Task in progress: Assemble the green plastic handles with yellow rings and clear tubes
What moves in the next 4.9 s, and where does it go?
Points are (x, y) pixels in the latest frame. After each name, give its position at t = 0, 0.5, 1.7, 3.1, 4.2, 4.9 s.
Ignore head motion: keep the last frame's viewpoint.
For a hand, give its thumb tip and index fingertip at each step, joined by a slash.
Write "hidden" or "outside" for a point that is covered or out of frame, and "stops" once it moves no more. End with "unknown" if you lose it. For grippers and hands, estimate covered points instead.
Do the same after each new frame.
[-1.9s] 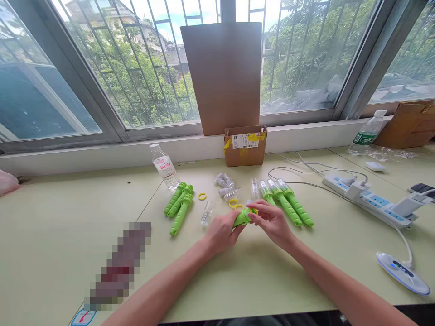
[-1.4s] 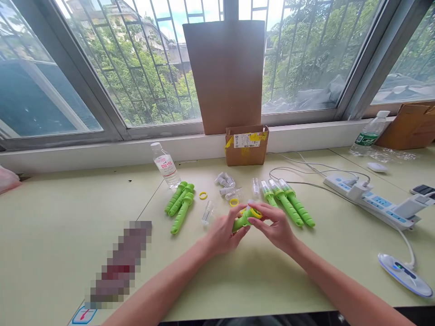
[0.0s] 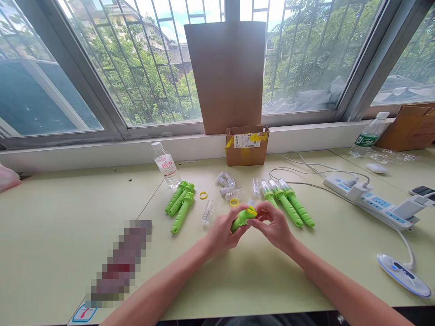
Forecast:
green plastic handle: (240, 219) (240, 217) (241, 219) (239, 218) (233, 233) (227, 224)
yellow ring: (251, 211) (251, 210) (252, 211) (249, 210) (248, 209) (243, 202)
left hand: (248, 226)/(248, 209) (247, 223)/(248, 207) (244, 225)/(247, 207) (251, 222)/(250, 206) (246, 215)/(250, 209) (240, 209)/(244, 201)
right hand: (248, 221)/(255, 215) (248, 217)/(255, 218) (252, 215)/(252, 211) (248, 222)/(254, 215) (246, 222)/(255, 213) (250, 217)/(251, 208)

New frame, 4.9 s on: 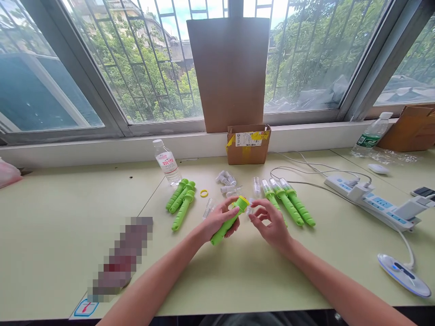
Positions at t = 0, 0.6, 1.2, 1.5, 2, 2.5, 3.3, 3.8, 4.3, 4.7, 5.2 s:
green plastic handle: (228, 222) (235, 224) (236, 222) (237, 221) (239, 218) (239, 217) (240, 215) (240, 214) (233, 228) (243, 210) (243, 208)
yellow ring: (243, 200) (250, 209) (250, 211) (250, 210) (250, 211) (249, 210) (249, 209) (250, 208) (248, 208) (255, 203) (261, 200)
left hand: (241, 208)/(244, 199) (250, 221)/(250, 208) (251, 222)/(249, 209) (250, 222)/(249, 207) (249, 223)/(250, 206) (245, 222)/(247, 206) (246, 221)/(248, 207) (250, 218)/(248, 205) (247, 214)/(247, 205) (246, 215)/(242, 206) (238, 216)/(238, 208)
right hand: (251, 215)/(252, 206) (248, 215)/(254, 214) (249, 215)/(255, 216) (248, 215)/(257, 216) (248, 215)/(254, 213) (248, 214)/(254, 215) (248, 216)/(253, 214) (247, 216)/(254, 212) (245, 222)/(253, 213) (251, 212)/(259, 208) (256, 207)/(262, 203)

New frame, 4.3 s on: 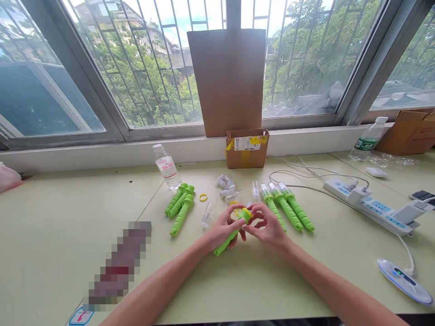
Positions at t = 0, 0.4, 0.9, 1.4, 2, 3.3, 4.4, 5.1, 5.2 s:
green plastic handle: (232, 233) (242, 214) (242, 212) (241, 210) stops
yellow ring: (247, 213) (255, 207) (260, 205) (259, 203) (258, 206) stops
left hand: (246, 219)/(247, 209) (245, 220)/(242, 210) (237, 220)/(238, 213) (237, 218)/(234, 213) (239, 212)/(233, 215) (236, 219)/(228, 216) (239, 215)/(232, 222) (234, 216)/(231, 209) (231, 214)/(230, 209)
right hand: (244, 226)/(252, 217) (250, 217)/(258, 212) (255, 211)/(262, 207) (254, 213)/(262, 207) (253, 214)/(259, 210) stops

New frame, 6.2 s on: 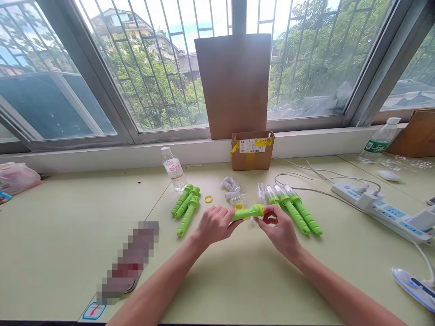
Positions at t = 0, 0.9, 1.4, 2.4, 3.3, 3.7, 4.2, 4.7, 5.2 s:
left hand: (241, 220)/(231, 216) (244, 217)/(233, 223) (244, 211)/(236, 225) (244, 222)/(236, 223) (246, 216)/(239, 225) (244, 221)/(239, 217) (245, 223)/(237, 221) (246, 221)/(237, 223) (246, 225)/(239, 217)

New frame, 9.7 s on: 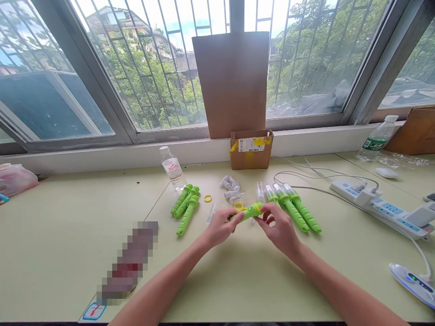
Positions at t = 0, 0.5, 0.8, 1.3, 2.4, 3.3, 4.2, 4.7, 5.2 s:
left hand: (245, 214)/(238, 229) (249, 220)/(239, 221) (247, 217)/(240, 225) (252, 226)/(240, 221) (248, 217)/(241, 220) (248, 231)/(243, 222) (248, 220)/(246, 219) (247, 215)/(248, 228) (243, 210)/(247, 227)

